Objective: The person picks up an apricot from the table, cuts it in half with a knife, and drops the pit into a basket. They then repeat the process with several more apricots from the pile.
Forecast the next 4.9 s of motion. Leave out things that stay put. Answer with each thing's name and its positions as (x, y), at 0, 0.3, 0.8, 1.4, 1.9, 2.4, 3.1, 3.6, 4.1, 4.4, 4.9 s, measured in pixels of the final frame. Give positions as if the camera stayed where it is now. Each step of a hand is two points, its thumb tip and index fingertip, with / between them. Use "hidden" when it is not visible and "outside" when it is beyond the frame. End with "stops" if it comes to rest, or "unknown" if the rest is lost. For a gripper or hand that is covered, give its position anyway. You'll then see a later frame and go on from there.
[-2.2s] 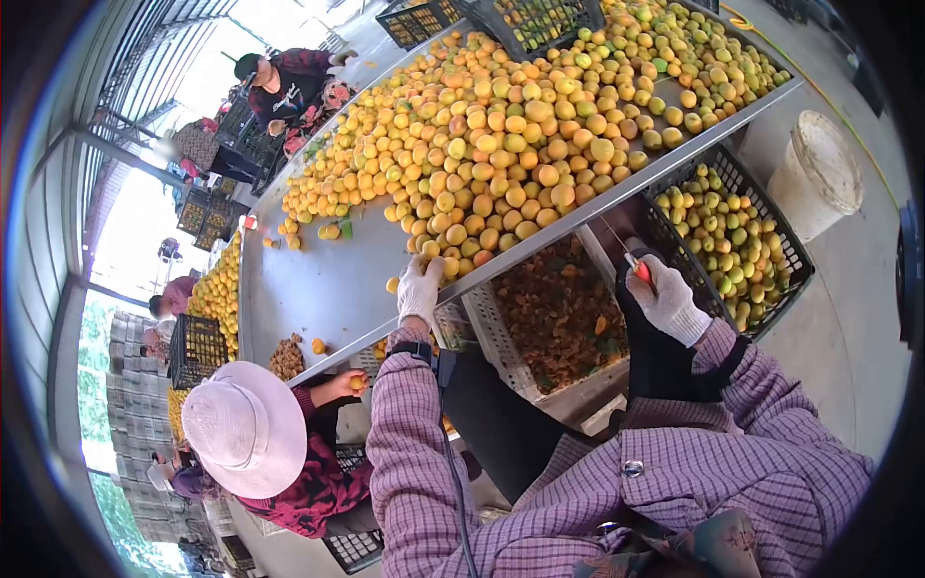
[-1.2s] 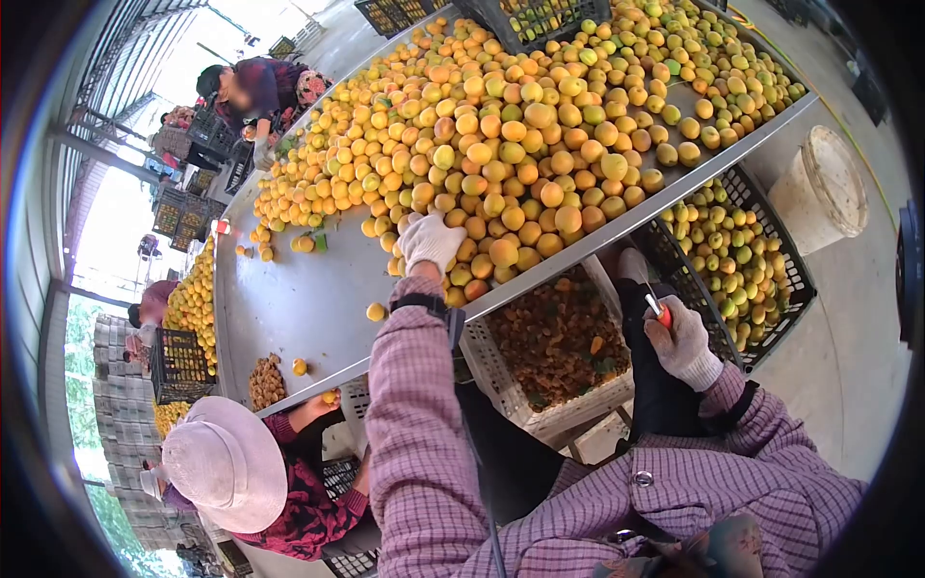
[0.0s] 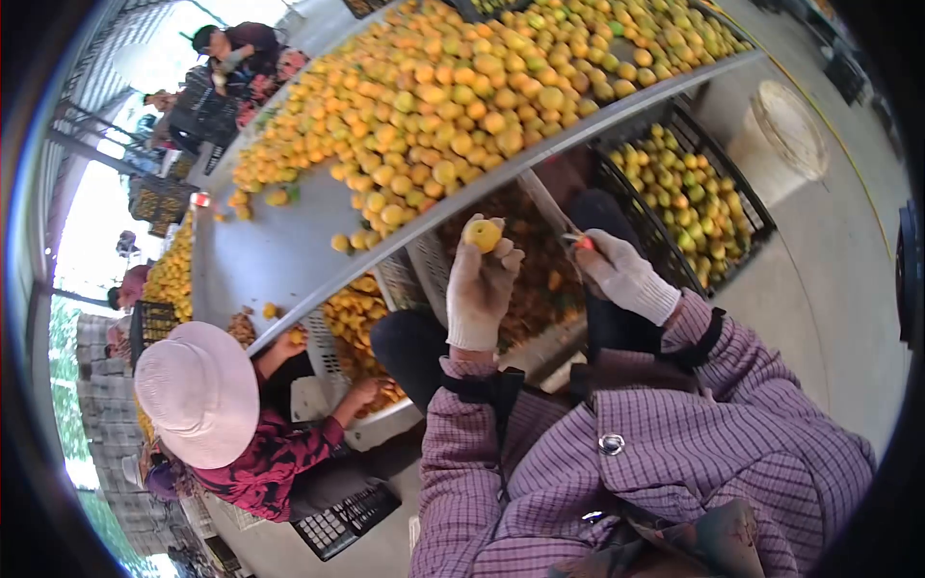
red-handled knife: (580, 240) (564, 285) (568, 286) (559, 282) (555, 269) (555, 310) (562, 304) (552, 298) (561, 294) (557, 300) (557, 293)
yellow apricot: (481, 234) (504, 275) (544, 290) (526, 293) (494, 293) (511, 296) (521, 307) (522, 298) (529, 292) (517, 293) (526, 293)
left hand: (466, 246)/(481, 219) (481, 279)/(507, 248) (530, 291)/(546, 259) (535, 293)/(530, 267) (478, 289)/(496, 263) (485, 297)/(520, 265) (509, 296)/(534, 269) (509, 287)/(536, 262) (524, 284)/(539, 264) (504, 283)/(532, 271) (513, 282)/(539, 265)
right hand: (576, 256)/(576, 259) (564, 297)/(567, 300) (564, 299)/(568, 296) (552, 299)/(549, 294) (551, 285)/(561, 281) (555, 324)/(565, 322) (559, 323)/(562, 317) (554, 314)/(563, 313) (559, 306)/(565, 304) (552, 319)/(560, 312) (557, 312)/(566, 309)

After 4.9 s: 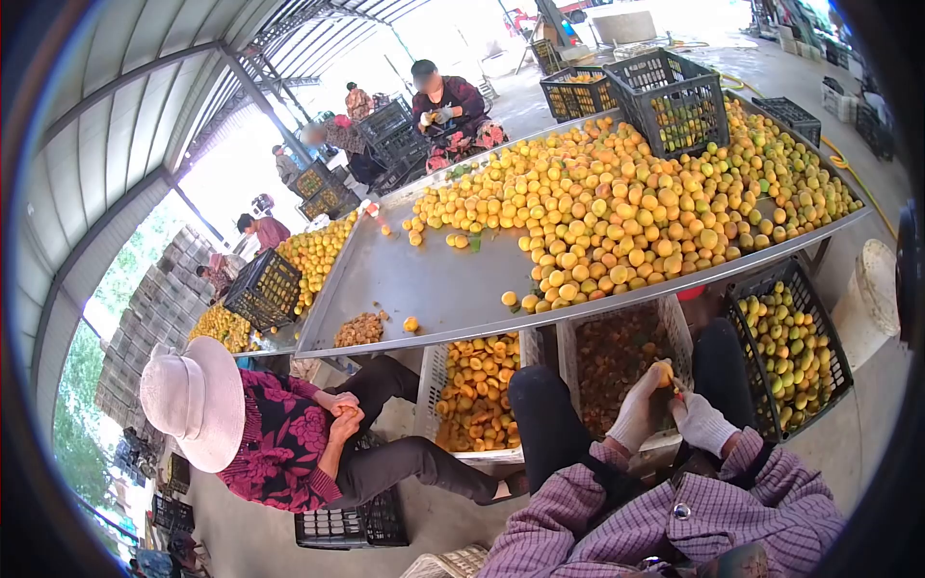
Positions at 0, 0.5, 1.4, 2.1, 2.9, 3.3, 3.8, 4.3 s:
red-handled knife: (678, 387) (674, 386) (674, 384) (663, 396) (693, 338) (704, 330) (711, 328) (695, 338)
yellow apricot: (662, 374) (663, 376) (663, 370) (645, 361) (430, 315) (423, 322) (423, 322) hidden
yellow apricot: hidden hidden hidden hidden hidden hidden (579, 223) (667, 344)
left hand: (652, 366)/(672, 362) (652, 366)/(669, 367) (655, 365)/(671, 365) (627, 357)/(659, 365) (433, 318)/(428, 321) (496, 258)/(492, 256) (586, 226)/(578, 221) (675, 347)/(678, 333)
right hand: (674, 401)/(679, 405) (670, 396)/(676, 398) (664, 393)/(668, 390) (662, 405)/(676, 395) (684, 348)/(688, 347) (692, 338)/(694, 343) (698, 334)/(698, 334) (685, 349)/(690, 345)

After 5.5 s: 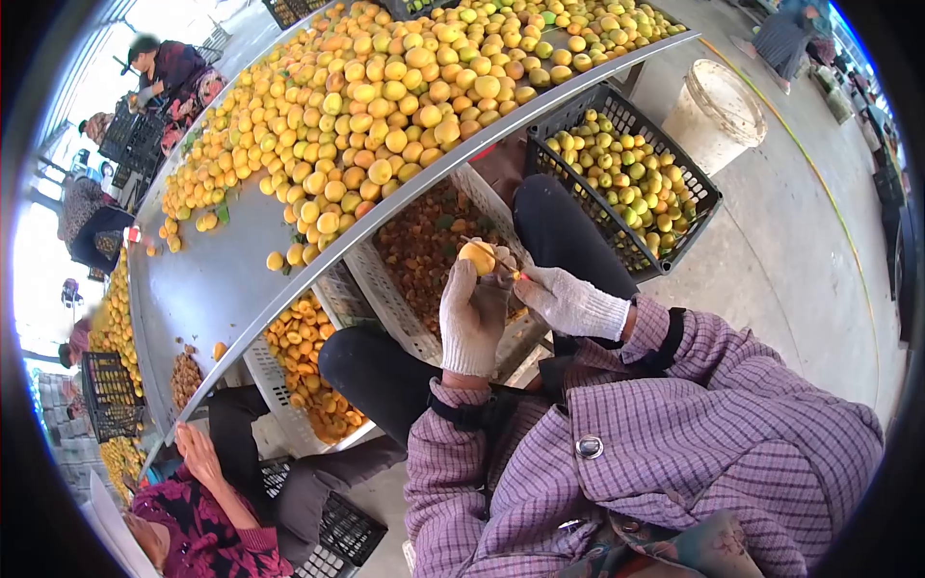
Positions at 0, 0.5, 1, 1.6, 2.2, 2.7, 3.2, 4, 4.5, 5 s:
red-handled knife: (516, 275) (521, 276) (521, 282) (516, 277) (515, 278) (509, 274) (505, 283) (506, 295) (513, 206) (526, 207)
yellow apricot: (476, 259) (511, 269) (503, 270) (509, 269) (506, 272) (500, 271) (478, 274) (456, 272) (236, 286) (210, 363)
left hand: (464, 262)/(479, 244) (488, 273)/(502, 251) (474, 269)/(507, 258) (484, 267)/(504, 253) (483, 269)/(511, 255) (491, 270)/(507, 257) (456, 267)/(486, 251) (432, 269)/(474, 258) (244, 282)/(240, 282) (253, 287)/(244, 283)
right hand: (514, 284)/(521, 298) (517, 282)/(523, 314) (510, 298)/(513, 308) (511, 289)/(508, 301) (514, 293)/(515, 295) (506, 294)/(508, 293) (504, 297)/(514, 303) (503, 310)/(518, 306) (506, 224)/(506, 219) (514, 219)/(517, 218)

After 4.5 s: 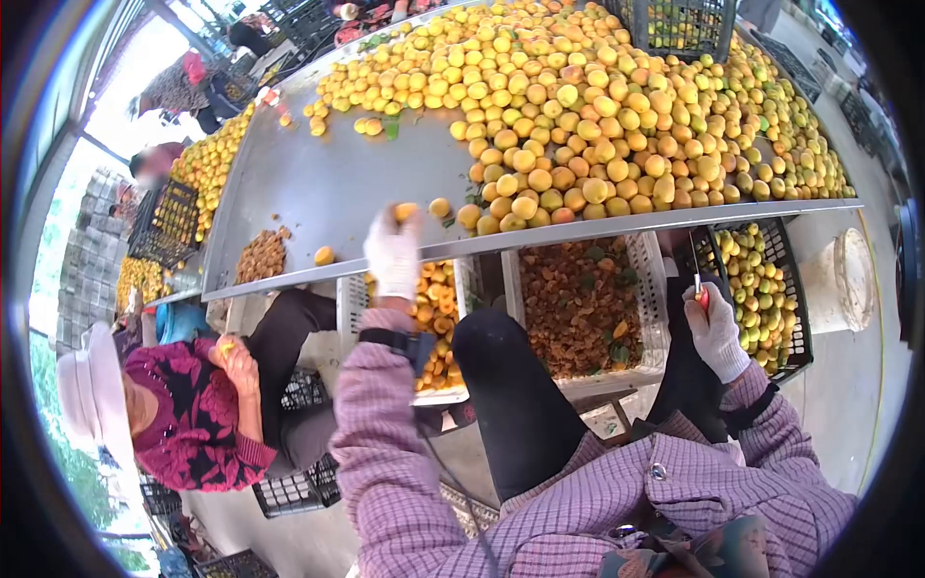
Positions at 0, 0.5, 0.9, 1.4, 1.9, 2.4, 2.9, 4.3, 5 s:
red-handled knife: (701, 293) (706, 298) (718, 300) (719, 300) (720, 290) (669, 345) (674, 346) (658, 345) (668, 359)
yellow apricot: (405, 212) (309, 262) stops
yellow apricot: (439, 208) (439, 208) (465, 178) hidden hidden hidden hidden hidden hidden
yellow apricot: hidden hidden hidden hidden (571, 155) (631, 314) (658, 341) (647, 342) (640, 335)
left hand: (416, 214)/(406, 209) (406, 218)/(393, 207) (475, 177)/(469, 169) (515, 135)/(501, 134) (557, 146)/(565, 138) (617, 306)/(634, 303) (647, 336)/(658, 318) (647, 345)/(652, 330) (625, 333)/(645, 320)
right hand: (688, 305)/(689, 300) (693, 304)/(693, 303) (704, 306)/(705, 303) (707, 306)/(707, 302) (712, 303)/(711, 296) (668, 354)/(660, 362) (671, 356)/(659, 363) (657, 360)/(664, 354) (663, 370)/(661, 370)

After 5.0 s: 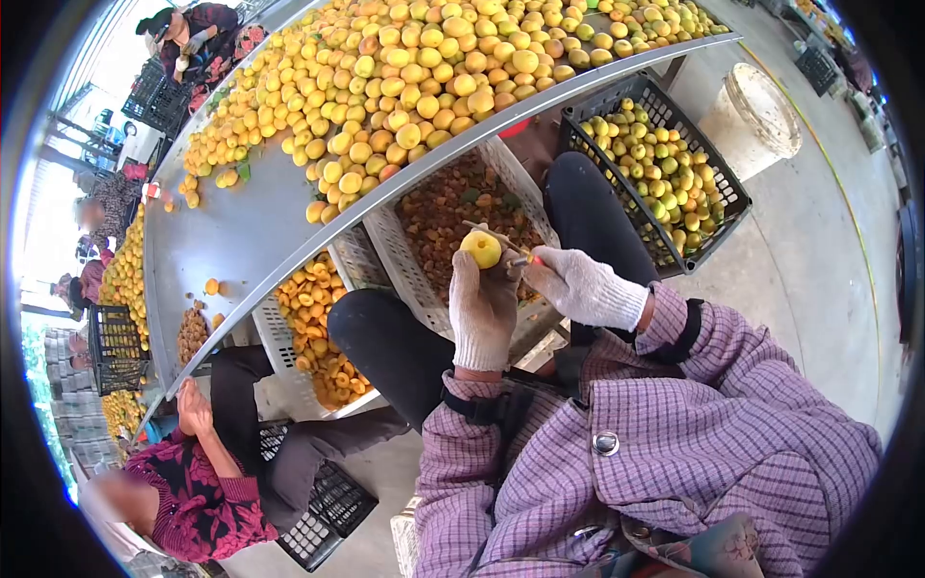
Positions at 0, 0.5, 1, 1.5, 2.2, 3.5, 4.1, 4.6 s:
red-handled knife: (530, 260) (533, 259) (534, 265) (536, 277) (532, 263) (518, 266) (524, 212) (524, 119)
yellow apricot: (480, 249) (502, 252) (503, 254) (493, 257) (508, 257) (492, 250) (384, 243) (445, 249)
left hand: (456, 254)/(483, 231) (494, 251)/(505, 230) (492, 256)/(509, 238) (481, 256)/(505, 238) (503, 256)/(523, 246) (467, 247)/(503, 241) (335, 202)/(346, 202) (418, 238)/(416, 237)
right hand: (525, 273)/(533, 274) (528, 275)/(536, 281) (529, 280)/(535, 282) (532, 291)/(543, 297) (528, 281)/(538, 284) (514, 280)/(529, 276) (512, 226)/(520, 220) (511, 131)/(507, 142)

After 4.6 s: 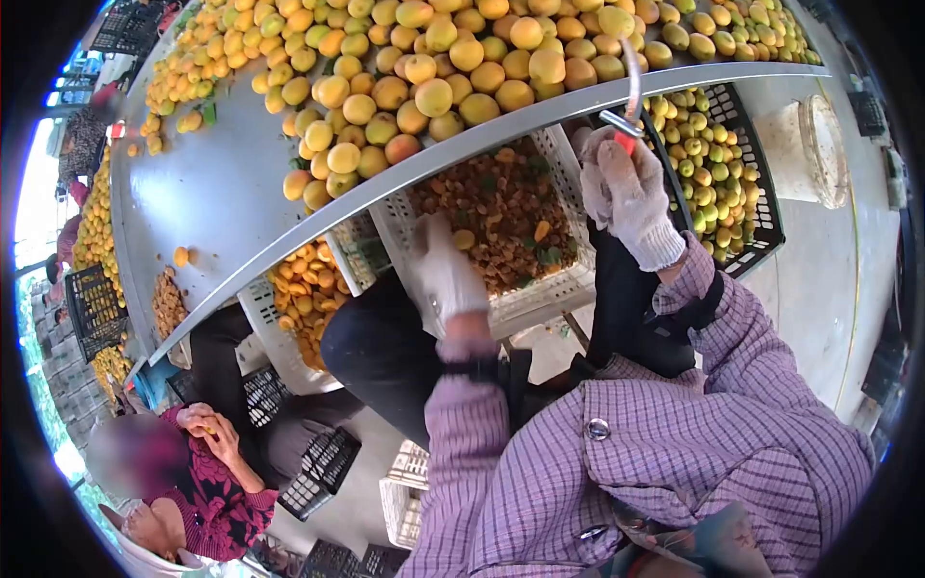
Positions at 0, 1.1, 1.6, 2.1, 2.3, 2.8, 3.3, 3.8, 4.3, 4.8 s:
red-handled knife: (624, 134) (683, 196) (674, 179) (655, 153) (617, 213) (539, 289) (549, 297) (553, 282) stops
yellow apricot: (462, 240) (273, 228) (213, 278) stops
red-blushed apricot: hidden hidden hidden (285, 193) (424, 242) (462, 256) (491, 268) (504, 271) (514, 271) (521, 286)
left hand: (431, 225)/(426, 217) (295, 217)/(261, 202) (255, 198)/(245, 193) (285, 201)/(285, 176) (396, 247)/(409, 207) (427, 269)/(474, 220) (469, 286)/(485, 224) (500, 287)/(509, 226) (499, 268)/(528, 239) (513, 297)/(536, 247)
right hand: (602, 146)/(589, 156) (667, 204)/(652, 183) (653, 186)/(637, 171) (647, 172)/(634, 147) (611, 230)/(597, 211) (535, 312)/(533, 304) (544, 315)/(551, 319) (551, 311)/(552, 302) (543, 307)/(545, 293) (558, 312)/(555, 289)

